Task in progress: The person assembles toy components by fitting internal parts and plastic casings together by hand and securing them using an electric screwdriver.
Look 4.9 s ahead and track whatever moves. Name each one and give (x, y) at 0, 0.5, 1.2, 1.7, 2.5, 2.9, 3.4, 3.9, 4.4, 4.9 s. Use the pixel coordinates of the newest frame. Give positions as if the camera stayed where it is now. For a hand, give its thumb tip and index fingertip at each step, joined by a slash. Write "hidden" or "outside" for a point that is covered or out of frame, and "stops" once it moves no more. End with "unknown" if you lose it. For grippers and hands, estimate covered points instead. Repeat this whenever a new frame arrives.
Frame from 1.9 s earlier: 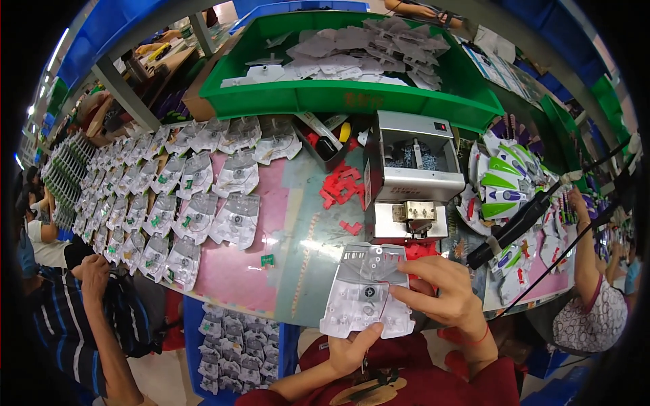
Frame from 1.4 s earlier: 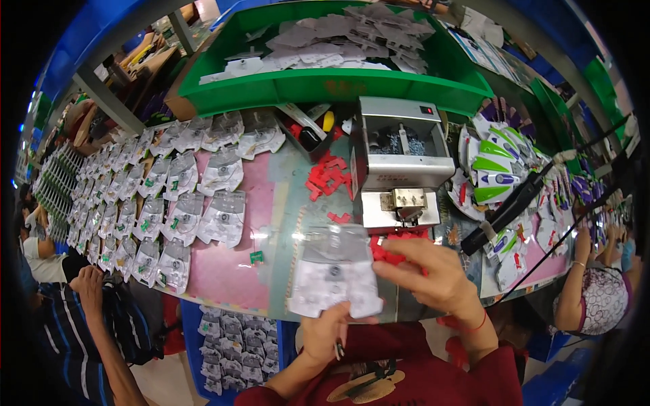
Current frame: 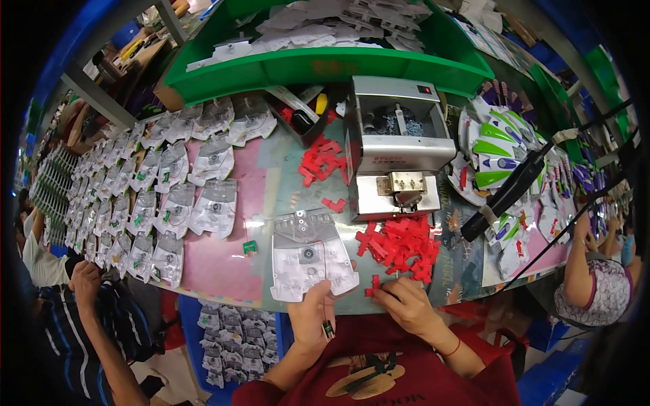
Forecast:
white plastic toy casing: (310, 256) (320, 266) (327, 276) (322, 274) (301, 302) (316, 312) (324, 313) (356, 329) (370, 323) (354, 276)
red cross-shaped plastic lever: (374, 286) (343, 282) (338, 279) (329, 275) (304, 314) (317, 323) (323, 324) (350, 336) (361, 331) (349, 290)
red L-shaped plastic lever: (334, 205) (334, 205) (334, 205) (334, 205) (334, 205) (323, 222) (309, 243) (337, 329) (354, 324) (344, 266)
left hand: (324, 284)/(315, 255) (341, 294)/(338, 292) (348, 303)/(348, 287) (341, 303)/(335, 285) (291, 315)/(284, 298) (305, 325)/(305, 308) (310, 323)/(311, 301) (339, 330)/(352, 307) (349, 318)/(357, 305) (335, 283)/(342, 257)
right hand: (384, 304)/(380, 294) (370, 297)/(357, 291) (369, 306)/(349, 290) (357, 305)/(342, 285) (337, 250)/(330, 241) (330, 232)/(328, 226) (324, 238)/(317, 233) (354, 316)/(345, 311) (365, 313)/(363, 305) (372, 109)/(359, 102)

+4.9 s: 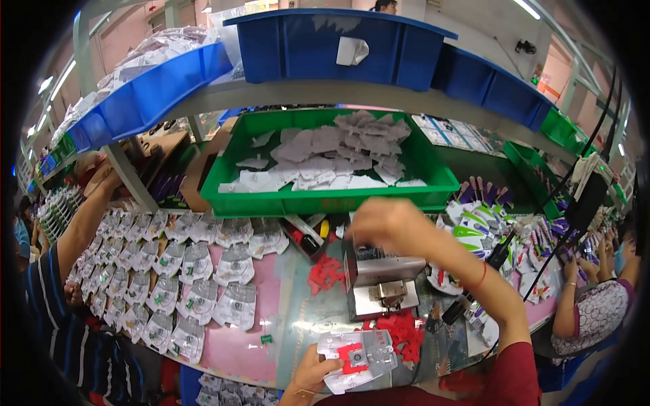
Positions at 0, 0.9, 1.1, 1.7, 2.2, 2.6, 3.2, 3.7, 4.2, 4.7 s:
white plastic toy casing: (356, 358) (349, 351) (350, 343) (363, 356) (383, 356) (392, 355) (395, 356) (387, 359) (381, 355) (374, 355)
red cross-shaped plastic lever: (352, 368) (348, 361) (350, 353) (363, 363) (383, 365) (394, 365) (394, 368) (387, 368) (378, 362) (367, 358)
red L-shaped plastic lever: (348, 350) (341, 343) (340, 335) (355, 346) (373, 347) (384, 347) (383, 348) (378, 351) (373, 351) (367, 351)
white plastic cover plate: hidden (381, 142) (386, 203) (387, 343) (403, 345) (419, 345) (420, 347) (403, 351) (394, 348) (389, 348)
left hand: (342, 364)/(346, 345) (336, 358)/(334, 340) (336, 350)/(337, 334) (355, 359)/(361, 340) (373, 362)/(380, 339) (387, 361)/(394, 343) (389, 359)/(396, 348) (381, 364)/(387, 346) (375, 363)/(376, 337) (381, 362)/(378, 345)
right hand: (367, 239)/(358, 235) (395, 144)/(393, 142) (414, 198)/(414, 198) (399, 320)/(390, 318) (422, 337)/(415, 328) (433, 340)/(430, 335) (436, 343)/(429, 338) (411, 379)/(399, 331) (395, 375)/(387, 331) (394, 370)/(390, 332)

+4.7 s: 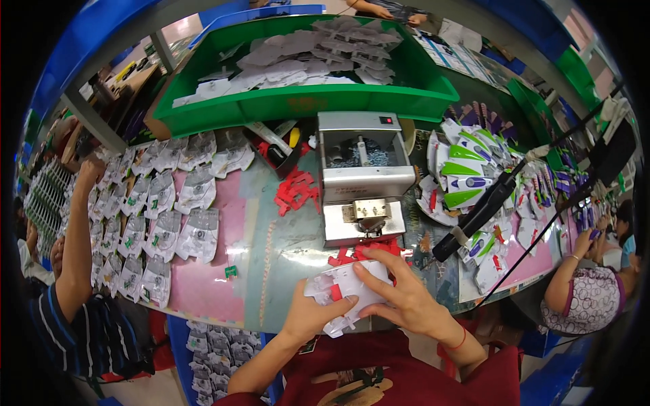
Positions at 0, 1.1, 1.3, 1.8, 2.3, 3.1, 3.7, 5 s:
white plastic toy casing: (345, 294) (326, 286) (326, 285) (334, 287) (339, 294) (352, 292) (358, 300) (345, 285)
red cross-shaped plastic lever: (337, 297) (321, 290) (320, 289) (329, 291) (340, 308) (349, 306) (355, 315) (346, 299)
red L-shaped plastic lever: (334, 289) (316, 283) (317, 282) (325, 283) (332, 286) (344, 286) (353, 292) (336, 279)
white plastic cover plate: (363, 285) (343, 276) (341, 274) (349, 274) (358, 286) (368, 286) (375, 302) (359, 273)
black electric screwdriver: (477, 216) (482, 184) (466, 190) (465, 219) (473, 265) (448, 168) (456, 262) (455, 271)
left hand: (353, 303)/(350, 280) (337, 291)/(331, 270) (336, 292)/(330, 270) (343, 291)/(338, 272) (352, 300)/(347, 276) (359, 299)/(358, 276) (368, 308)/(369, 286) (353, 289)/(350, 272)
right hand: (370, 315)/(363, 266) (399, 215)/(397, 202) (375, 217)/(380, 210) (376, 261)/(375, 251) (386, 318)/(389, 290) (372, 217)/(376, 216) (374, 315)/(368, 283) (379, 322)/(379, 308)

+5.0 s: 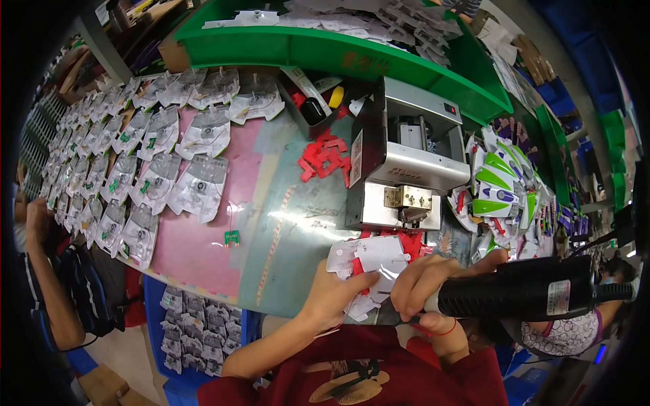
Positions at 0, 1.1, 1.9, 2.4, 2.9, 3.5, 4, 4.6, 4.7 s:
white plastic toy casing: (366, 274) (404, 294) (530, 248) hidden hidden hidden hidden hidden hidden
white plastic toy casing: (198, 188) (198, 188) (198, 188) (198, 188) (198, 188) (305, 262) (351, 272) (339, 269) (340, 271)
white plastic cover plate: (384, 264) (420, 296) hidden hidden hidden hidden hidden hidden hidden
black electric screwdriver: (514, 290) (503, 229) stops
left hand: (376, 280)/(372, 260) (405, 309)/(421, 274) (406, 297)/(418, 265) (273, 245)/(280, 232) (198, 212)/(195, 210) (312, 312)/(313, 265) (361, 319)/(356, 277) (343, 309)/(335, 277) (345, 309)/(337, 277)
right hand: (430, 332)/(425, 314) (486, 255)/(522, 239) (537, 260)/(533, 260) (552, 296)/(562, 285) (436, 306)/(432, 304) (389, 282)/(382, 277) (394, 288)/(394, 284) (371, 340)/(355, 337) (366, 341)/(352, 339)

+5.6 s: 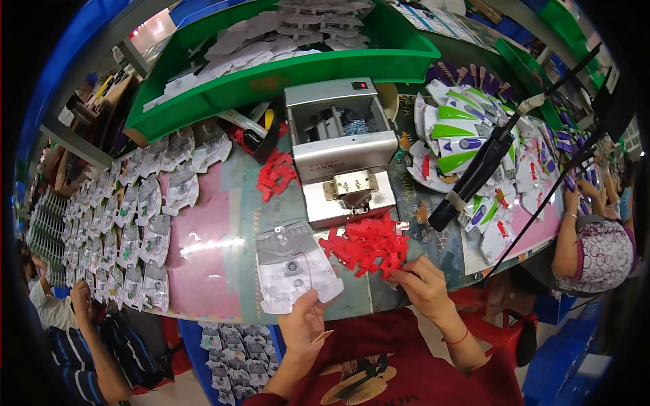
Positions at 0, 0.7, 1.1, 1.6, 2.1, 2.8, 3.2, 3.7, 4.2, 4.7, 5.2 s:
white plastic toy casing: (294, 268) (297, 280) (297, 281) (279, 284) (283, 304) (306, 325) (312, 331) (303, 319) (329, 334) (334, 322) (317, 291)
bunch of red plastic levers: (276, 175) (276, 175) (276, 175) (276, 175) (282, 168) (275, 246) stops
red cross-shaped plastic lever: (390, 271) (309, 283) (304, 283) (288, 287) (292, 315) (313, 334) (315, 339) (306, 329) (328, 341) (332, 331) (318, 302)
red L-shaped plastic lever: hidden hidden hidden hidden hidden hidden (272, 234) (275, 285) (316, 326) (316, 316) (308, 279)
left hand: (311, 294)/(297, 264) (326, 301)/(318, 293) (324, 303)/(317, 293) (293, 304)/(285, 293) (277, 317)/(269, 301) (298, 334)/(300, 319) (302, 338)/(306, 321) (290, 325)/(299, 296) (320, 337)/(326, 318) (318, 320)/(320, 308) (305, 304)/(307, 263)
right hand: (400, 281)/(398, 274) (339, 299)/(319, 292) (337, 306)/(316, 294) (307, 312)/(291, 301) (281, 183)/(278, 160) (308, 227)/(283, 215) (287, 237)/(278, 235) (290, 283)/(279, 280) (319, 319)/(317, 316) (321, 308)/(312, 305) (279, 120)/(260, 111)

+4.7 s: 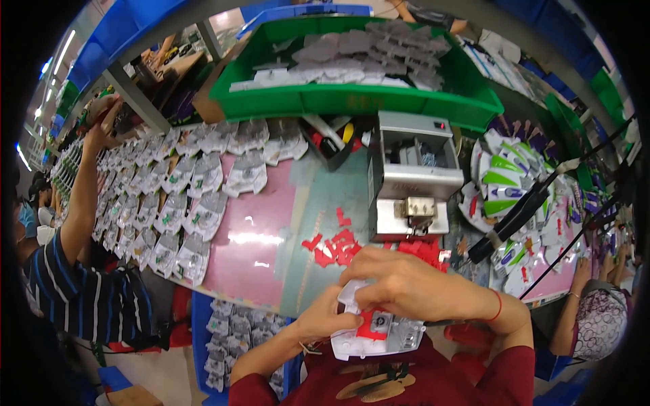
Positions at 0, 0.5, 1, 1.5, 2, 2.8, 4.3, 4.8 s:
white plastic toy casing: (378, 324) (369, 293) (362, 280) (363, 277) (358, 263) (381, 285) (390, 290) (390, 285)
red cross-shaped plastic lever: (371, 333) (365, 305) (358, 292) (362, 288) (360, 273) (383, 295) stops
red L-shaped plastic lever: (368, 315) (360, 282) (353, 271) (356, 267) (349, 251) (373, 273) (383, 278) (381, 279)
white plastic cover plate: hidden hidden (388, 48) (395, 53) (398, 220) (405, 272) (408, 281) (408, 274)
left hand: (361, 320)/(364, 310) (354, 304)/(361, 269) (346, 291)/(352, 266) (349, 283)/(352, 260) (343, 274)/(347, 246) (374, 286)/(382, 266) (382, 294)/(391, 272) (379, 293)/(384, 258)
right hand: (373, 308)/(368, 303) (376, 138)/(361, 126) (398, 62)/(394, 51) (424, 66)/(417, 58) (433, 227)/(426, 212) (429, 270)/(421, 253) (424, 313)/(408, 260) (409, 316)/(400, 260)

